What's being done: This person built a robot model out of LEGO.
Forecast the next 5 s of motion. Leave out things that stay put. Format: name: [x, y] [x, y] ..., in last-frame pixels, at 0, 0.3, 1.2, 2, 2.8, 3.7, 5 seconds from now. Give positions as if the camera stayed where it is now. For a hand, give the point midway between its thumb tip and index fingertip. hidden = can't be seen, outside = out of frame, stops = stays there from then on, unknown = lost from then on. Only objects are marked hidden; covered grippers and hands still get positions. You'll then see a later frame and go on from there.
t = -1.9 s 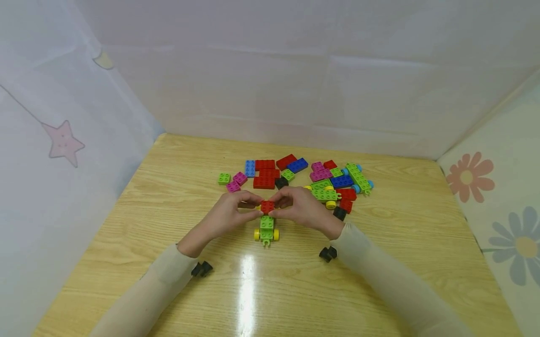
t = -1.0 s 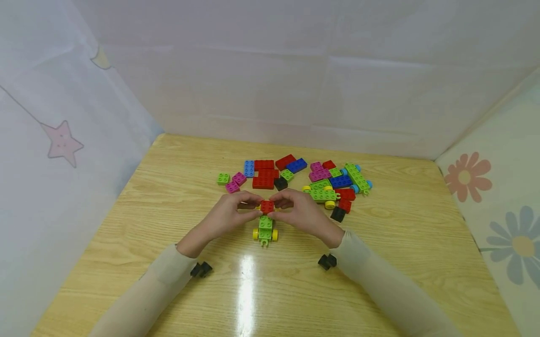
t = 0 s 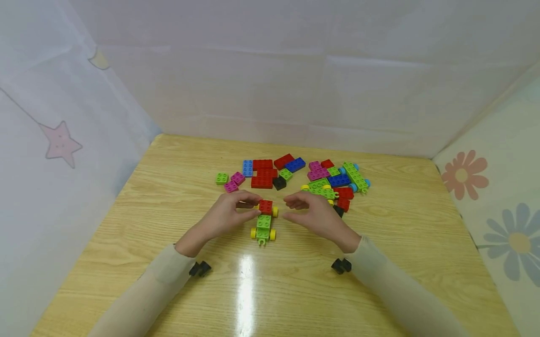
green wheeled LEGO car with red brick on top: [264, 223] [263, 223] [261, 220] [254, 214] [247, 207] stops
green LEGO chassis with yellow wheels: [321, 193] [321, 193] [315, 194] [316, 195] [317, 194] [312, 196] [299, 216]
left hand: [255, 208] [254, 207] [252, 206] [244, 199] [235, 192] [263, 202] [287, 219]
right hand: [277, 208] [286, 205] [301, 197] [322, 191] [324, 191] [319, 196] [298, 228]

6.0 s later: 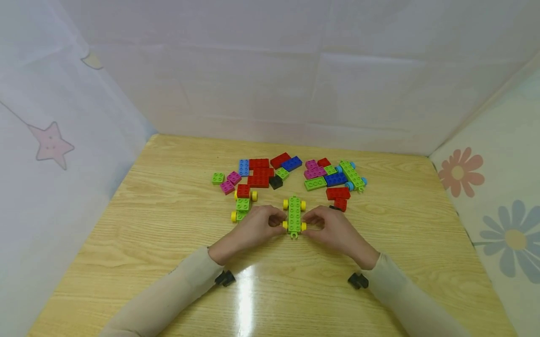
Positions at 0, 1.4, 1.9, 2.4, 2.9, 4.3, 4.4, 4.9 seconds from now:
right hand: [296, 227] [321, 207] [315, 184] [304, 173] [301, 173] stops

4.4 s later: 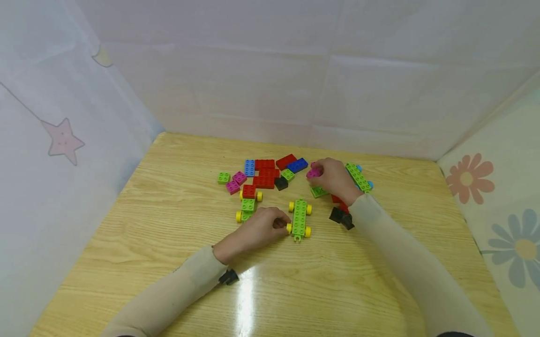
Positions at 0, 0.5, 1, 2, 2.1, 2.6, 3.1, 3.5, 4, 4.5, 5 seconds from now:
small pink square brick: [313, 174] [313, 176] [310, 187] [303, 206] stops
left hand: [282, 227] [283, 228] [283, 228] [283, 228] [283, 228] [285, 221] [292, 207] stops
right hand: [303, 174] [303, 176] [300, 189] [294, 208] stops

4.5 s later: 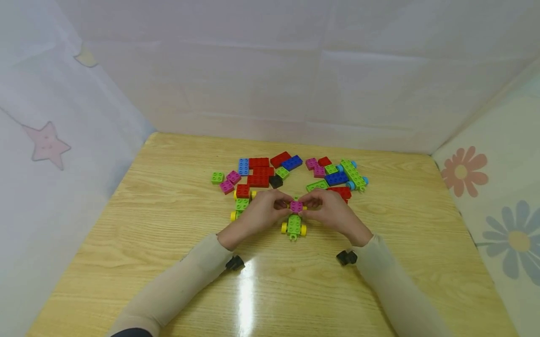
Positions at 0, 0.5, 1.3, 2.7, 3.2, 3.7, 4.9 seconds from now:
lime green 2x4 flat brick: [316, 186] [316, 186] [316, 186] [314, 188] [315, 187] [310, 186] [305, 198]
right hand: [292, 208] [292, 208] [304, 194] [304, 189] [304, 187] [302, 187] [299, 189]

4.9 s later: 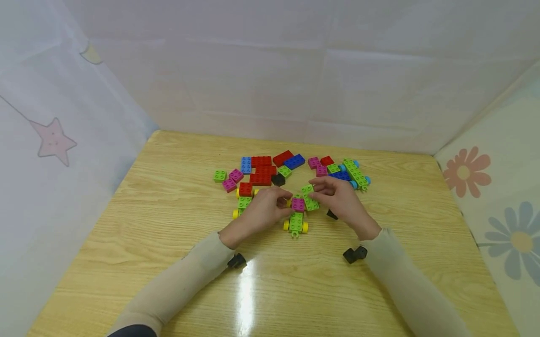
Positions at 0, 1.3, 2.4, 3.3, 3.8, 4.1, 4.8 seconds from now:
lime green 2x4 flat brick: [309, 198] [300, 205] [297, 205] [294, 206] stops
right hand: [302, 188] [296, 197] [294, 197] [290, 199] [291, 205] stops

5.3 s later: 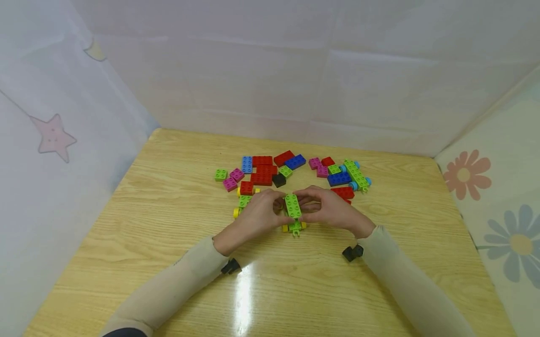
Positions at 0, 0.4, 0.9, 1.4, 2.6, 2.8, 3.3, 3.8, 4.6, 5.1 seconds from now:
right hand: [289, 206] [289, 205] [289, 205] [288, 206] [291, 205] [292, 205] [295, 202] [301, 197] [334, 191] [342, 202]

